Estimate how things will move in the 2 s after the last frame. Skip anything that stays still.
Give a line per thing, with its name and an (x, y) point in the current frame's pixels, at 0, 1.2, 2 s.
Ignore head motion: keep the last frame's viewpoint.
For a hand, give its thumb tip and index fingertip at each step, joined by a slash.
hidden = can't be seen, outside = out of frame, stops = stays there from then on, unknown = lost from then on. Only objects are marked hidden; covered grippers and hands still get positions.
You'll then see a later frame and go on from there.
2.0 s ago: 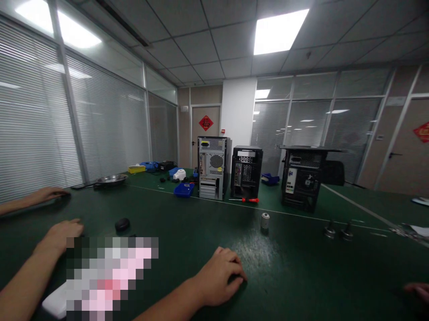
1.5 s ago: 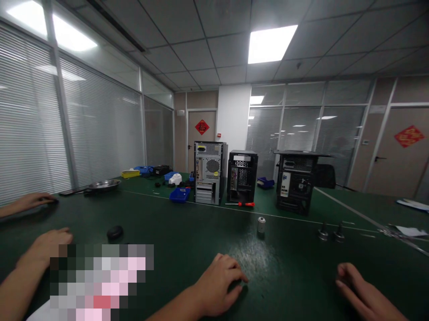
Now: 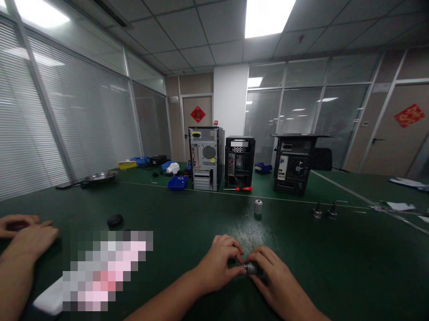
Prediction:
small cylindrical metal motor: (251, 268) (251, 267) (262, 261)
left hand: (247, 277)/(243, 269) (251, 273)/(249, 277) (242, 261)/(243, 256)
right hand: (256, 275)/(246, 264) (253, 275)/(247, 271) (263, 268)/(255, 250)

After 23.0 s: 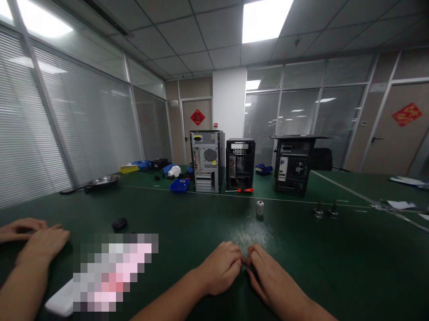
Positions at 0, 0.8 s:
small cylindrical metal motor: (247, 262) (263, 258)
left hand: (242, 264)/(246, 271) (241, 258)/(242, 255)
right hand: (254, 269)/(248, 267) (259, 258)/(256, 243)

